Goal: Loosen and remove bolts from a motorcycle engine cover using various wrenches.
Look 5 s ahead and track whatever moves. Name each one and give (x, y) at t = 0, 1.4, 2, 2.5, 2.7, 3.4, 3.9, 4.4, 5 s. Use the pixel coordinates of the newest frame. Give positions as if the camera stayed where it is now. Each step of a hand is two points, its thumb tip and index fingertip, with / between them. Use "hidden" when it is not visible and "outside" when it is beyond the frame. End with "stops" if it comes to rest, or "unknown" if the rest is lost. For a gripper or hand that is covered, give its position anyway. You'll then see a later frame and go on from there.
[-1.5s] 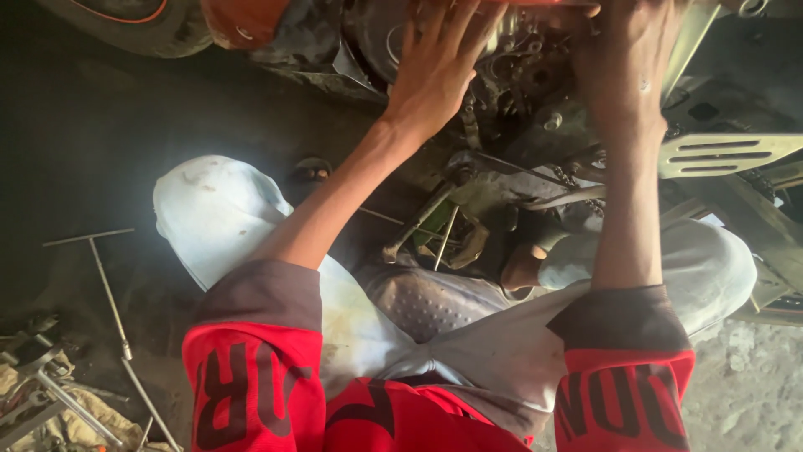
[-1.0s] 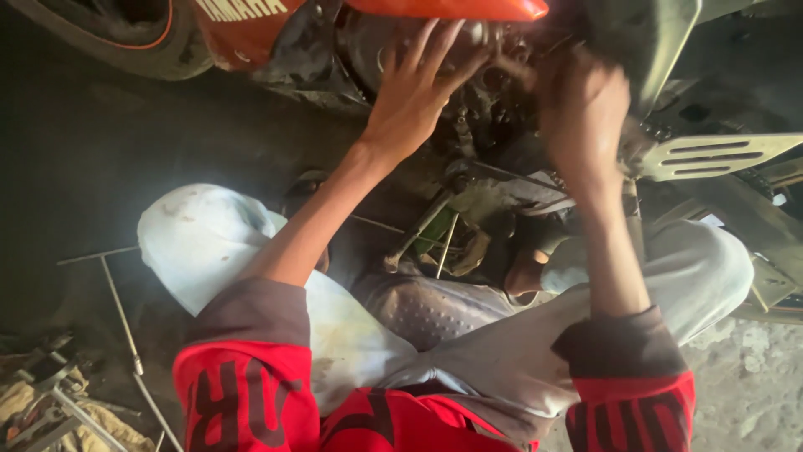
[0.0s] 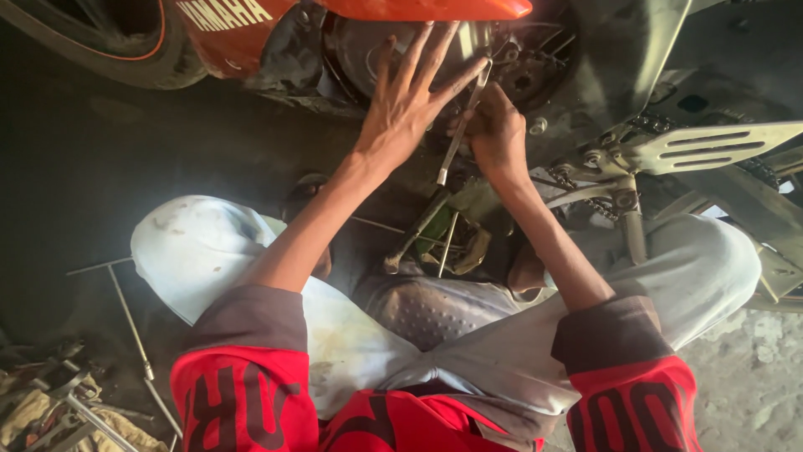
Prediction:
silver offset ring wrench: (463, 123) (456, 125) (455, 126) (459, 122) (460, 121) (466, 116) (474, 123) (473, 136) (437, 144)
left hand: (412, 90)/(481, 58) (428, 92)/(483, 58) (426, 92)/(481, 59) (407, 92)/(470, 53) (416, 82)/(477, 48) (419, 88)/(475, 46) (416, 88)/(477, 42) (411, 93)/(470, 43) (417, 94)/(468, 51)
right hand: (471, 116)/(467, 103) (470, 97)/(454, 99) (445, 103)/(461, 66) (463, 153)/(451, 138) (427, 173)/(410, 153) (482, 90)/(471, 100) (484, 84)/(471, 91) (472, 109)/(470, 120) (439, 128)/(438, 129)

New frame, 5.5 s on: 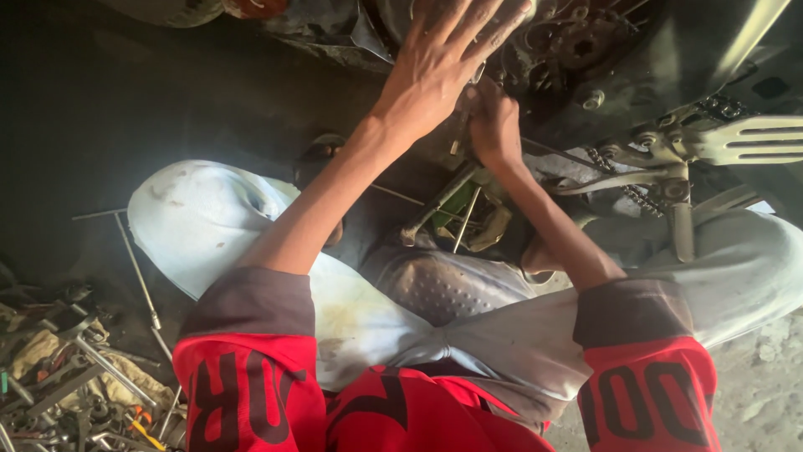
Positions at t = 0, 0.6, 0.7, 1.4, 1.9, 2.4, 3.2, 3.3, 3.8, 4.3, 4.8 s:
silver offset ring wrench: (467, 108) (462, 111) (462, 110) (458, 109) (455, 113) (455, 117) (459, 119) (457, 121) (463, 134) (490, 121) (501, 119)
left hand: (453, 58)/(515, 12) (452, 64)/(508, 12) (455, 67)/(507, 11) (469, 58)/outside (464, 48)/outside (461, 51)/outside (451, 44)/outside (449, 41)/outside (449, 41)/outside (471, 77)/outside (470, 85)/outside
right hand: (471, 94)/(470, 91) (475, 91)/(473, 88) (473, 88)/(471, 86) (465, 93)/(464, 94) (453, 132)/(448, 133) (454, 136)/(455, 136) (460, 140)/(460, 140) (455, 138)/(451, 143) (460, 158)/(456, 155) (495, 145)/(493, 136) (502, 135)/(501, 131)

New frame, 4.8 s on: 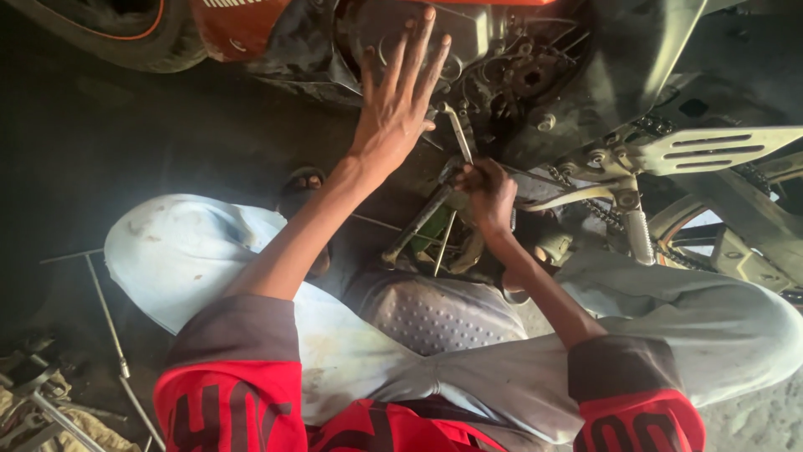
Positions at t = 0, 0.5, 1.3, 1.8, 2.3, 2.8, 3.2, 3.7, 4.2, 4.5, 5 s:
silver offset ring wrench: (465, 153) (446, 153) (443, 153) (442, 154) (453, 147) (479, 154) (502, 159) (544, 146) (539, 151) (536, 150) (540, 145)
left hand: (434, 126)/(443, 39) (441, 106)/(433, 41) (443, 113)/(437, 50) (445, 104)/(433, 51) (442, 106)/(446, 68) (452, 108)/(451, 78) (444, 106)/(456, 83) (442, 108)/(452, 83) (448, 99)/(442, 91) (450, 101)/(439, 95) (467, 145)/(465, 109)
right hand: (467, 168)/(467, 164) (444, 164)/(442, 158) (439, 170)/(435, 173) (440, 168)/(436, 171) (441, 168)/(443, 147) (440, 180)/(442, 160) (528, 183)/(522, 170) (559, 164)/(554, 152) (556, 166)/(553, 153) (556, 167)/(554, 153) (561, 161)/(555, 148)

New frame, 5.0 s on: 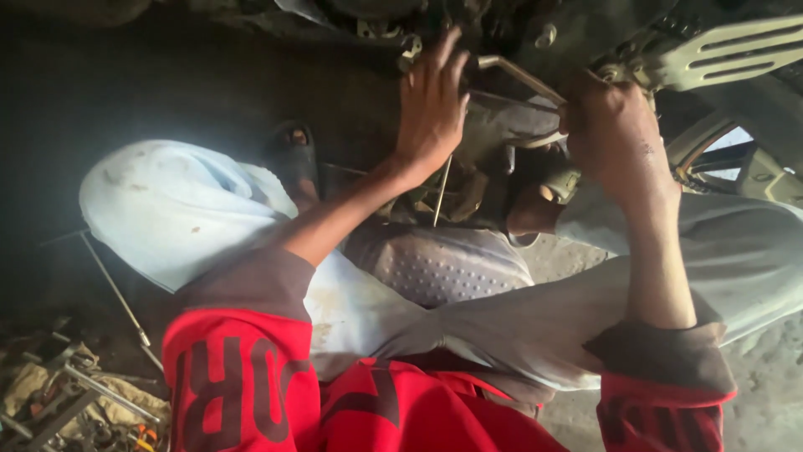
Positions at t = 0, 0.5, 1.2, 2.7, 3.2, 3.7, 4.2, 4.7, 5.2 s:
silver offset ring wrench: (547, 93) (475, 88) (441, 84) (435, 66) (426, 59) (420, 66) (426, 71) (448, 85) (450, 78)
left hand: (467, 99)/(462, 56) (457, 115)/(464, 64) (405, 130)/(405, 119) (431, 104)/(425, 128) (429, 116)/(435, 130) (437, 113)/(434, 130) (440, 130)/(428, 140) (473, 130)/(471, 146) (467, 129)/(467, 129)
right hand: (570, 110)/(564, 96) (482, 112)/(475, 106) (432, 106)/(434, 95) (435, 81)/(434, 87) (427, 71)/(431, 68) (411, 84)/(422, 68) (430, 86)/(427, 83) (453, 88)/(446, 86) (450, 99)/(449, 90)

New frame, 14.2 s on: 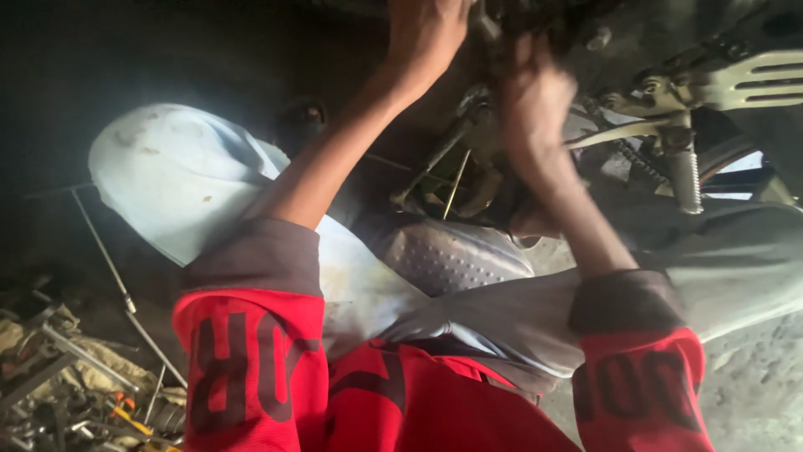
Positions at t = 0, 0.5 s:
silver offset ring wrench: (494, 34) (537, 30)
right hand: (529, 65)/(532, 29) (545, 43)/(542, 43)

